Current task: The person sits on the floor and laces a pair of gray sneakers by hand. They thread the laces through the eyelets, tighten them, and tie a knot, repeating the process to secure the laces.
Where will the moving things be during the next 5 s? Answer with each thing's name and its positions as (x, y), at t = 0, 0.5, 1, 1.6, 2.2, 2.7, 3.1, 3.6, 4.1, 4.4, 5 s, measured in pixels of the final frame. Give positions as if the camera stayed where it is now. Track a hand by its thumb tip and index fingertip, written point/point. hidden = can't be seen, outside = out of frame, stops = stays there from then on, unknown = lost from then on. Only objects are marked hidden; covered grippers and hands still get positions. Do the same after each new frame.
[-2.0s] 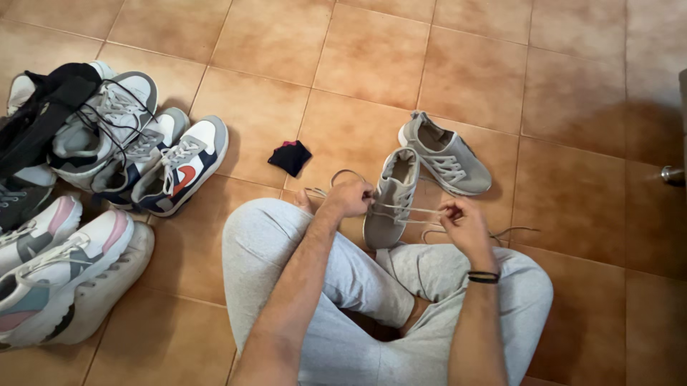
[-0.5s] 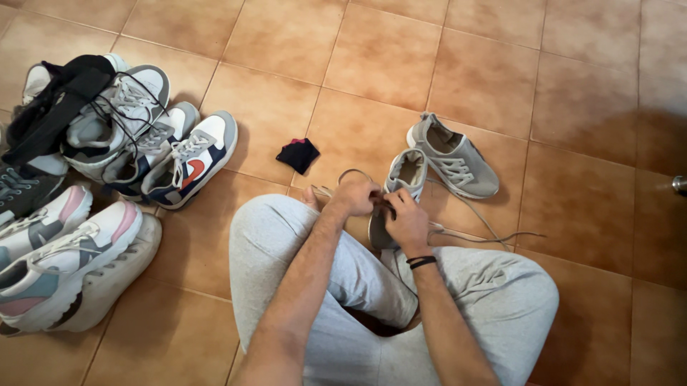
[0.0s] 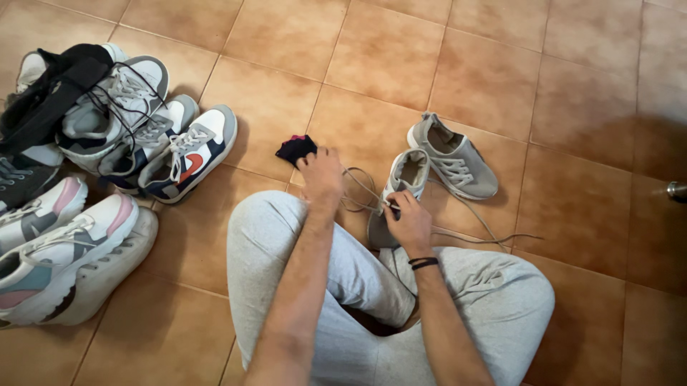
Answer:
gray sneaker: (398, 197) (400, 198) (399, 197) (401, 198) (402, 197) (402, 196) (404, 197) (401, 198) (421, 220) (430, 209) (426, 217)
light gray shoelace: (364, 190) (381, 200) (382, 202) (372, 194) (386, 201) (381, 204) (380, 200) (336, 165) stops
left hand: (334, 170)/(334, 157) (383, 201)/(382, 191) (376, 201)/(379, 199) (363, 190)/(363, 183) (381, 201)/(381, 194) (378, 197)/(377, 193) (377, 189)/(378, 186) (383, 182)/(390, 167) (392, 180)/(392, 165) (388, 229)/(397, 181) (385, 212)/(407, 186)
right hand: (384, 206)/(389, 200) (402, 203)/(401, 198) (396, 208)/(401, 197) (383, 207)/(387, 198) (414, 210)/(404, 188) (395, 222)/(404, 206) (399, 224)/(407, 212) (398, 188)/(403, 169) (416, 209)/(415, 209) (444, 202)/(441, 198) (428, 219)/(422, 203)

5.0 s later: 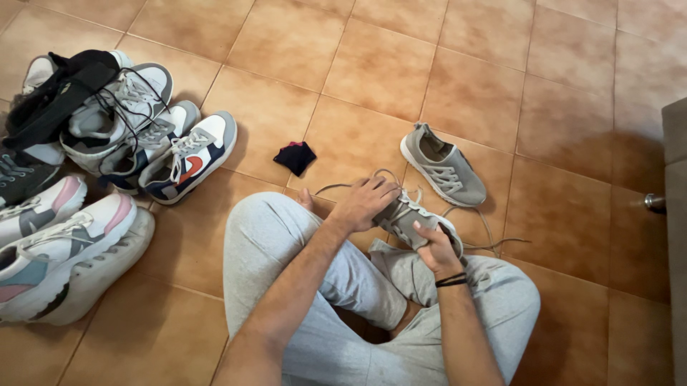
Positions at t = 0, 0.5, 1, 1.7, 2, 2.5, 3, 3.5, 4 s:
gray sneaker: (415, 223) (416, 221) (401, 228) (398, 231) (398, 230) (399, 230) (403, 230) (407, 230) (411, 229)
light gray shoelace: (391, 180) (391, 180) (391, 180) (389, 191) (381, 191) (377, 189) (366, 179) (365, 180) (359, 197)
left hand: (376, 216)/(398, 191) (374, 214)/(396, 187) (370, 233)/(374, 209) (386, 203)/(386, 204) (378, 182)/(379, 184) (372, 173)/(365, 167) (354, 156)/(335, 158) (362, 168)/(360, 161) (337, 203)/(335, 201)

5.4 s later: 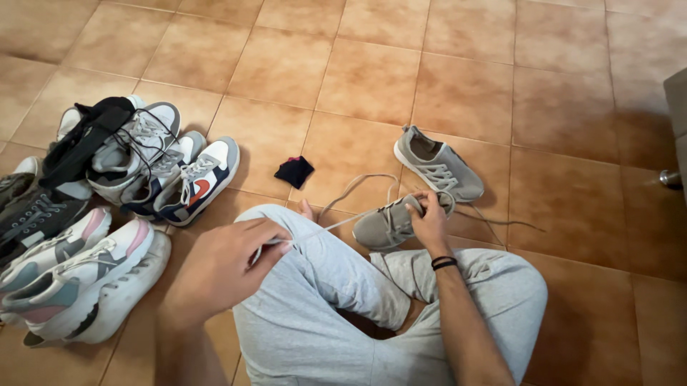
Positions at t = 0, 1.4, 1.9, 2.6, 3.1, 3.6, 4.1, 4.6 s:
light gray shoelace: (338, 223) (379, 201) (379, 202) (364, 216) (366, 239) (415, 270) (438, 290) (456, 279)
left hand: (287, 248)/(282, 241) (370, 208)/(374, 205) (371, 201)/(370, 202) (341, 228)/(339, 229) (356, 264)/(348, 265) (417, 369)/(417, 371) (445, 353)/(462, 361) (478, 300)/(493, 304)
right hand: (407, 205)/(417, 197) (407, 213)/(402, 206) (404, 211)/(401, 207) (406, 213)/(404, 209) (373, 234)/(370, 221) (420, 272)/(416, 266) (443, 305)/(444, 295) (541, 348)/(547, 351)

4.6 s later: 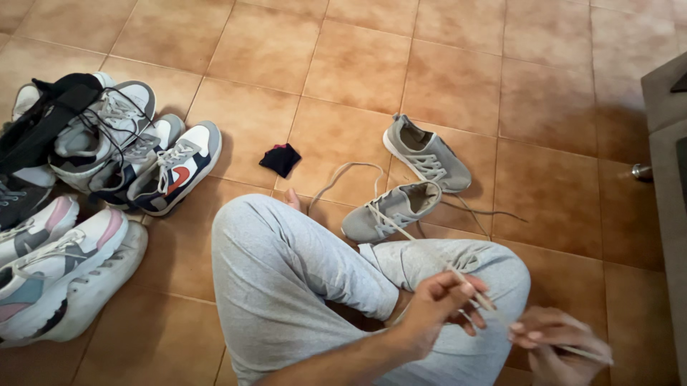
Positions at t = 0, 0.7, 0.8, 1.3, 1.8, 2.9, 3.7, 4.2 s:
light gray shoelace: (447, 266) (483, 281) (474, 274) (411, 206) (358, 179) (372, 190) stops
left hand: (467, 286)/(480, 290) (519, 312)/(529, 320) (503, 296)/(515, 302) (430, 215)/(441, 224) (358, 173)/(359, 166) (385, 215)/(381, 204) stops
right hand: (525, 332)/(530, 334) (531, 324)/(541, 324) (530, 314)/(536, 317) (479, 282)/(489, 278) (400, 255)/(399, 249) (395, 221)/(391, 214) stops

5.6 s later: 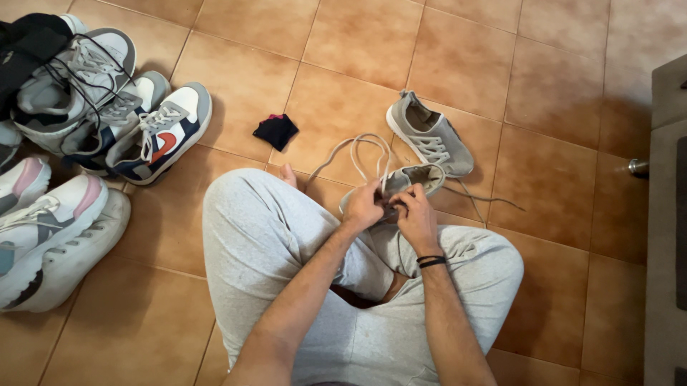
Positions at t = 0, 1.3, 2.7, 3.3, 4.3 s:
light gray shoelace: (378, 177) (387, 192) (393, 205) stops
left hand: (381, 202)/(381, 194) (391, 207)/(387, 187) (366, 188)/(366, 178) (377, 179)/(372, 178) (376, 183)/(373, 178)
right hand: (398, 207)/(394, 200) (409, 232)/(410, 227) (415, 231)/(422, 224) (395, 217)/(403, 219) (396, 222)/(407, 223)

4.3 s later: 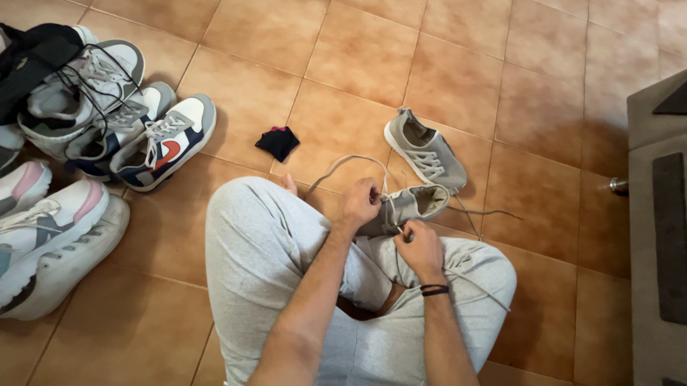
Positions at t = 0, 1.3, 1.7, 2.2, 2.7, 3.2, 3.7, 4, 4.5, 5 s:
light gray shoelace: (391, 213) (387, 210) (387, 208) (385, 208) (387, 210) (391, 214) (394, 219) (401, 230) (408, 242) (424, 252)
left hand: (377, 197)/(374, 192) (366, 201)/(373, 195) (371, 200)/(377, 193) (370, 199)/(374, 192) (368, 200)/(371, 193) (363, 205)/(365, 193) (366, 206)/(371, 193) (365, 209)/(371, 197) (379, 193)/(378, 193) (388, 187)/(386, 193)
right hand: (397, 235)/(408, 236) (402, 229)/(410, 231) (392, 221)/(399, 222) (396, 221)/(402, 224) (403, 228)/(406, 227) (409, 235)/(409, 236) (414, 238)/(420, 242) (420, 263)/(422, 273) (449, 307)/(452, 306) (509, 331)/(511, 326)

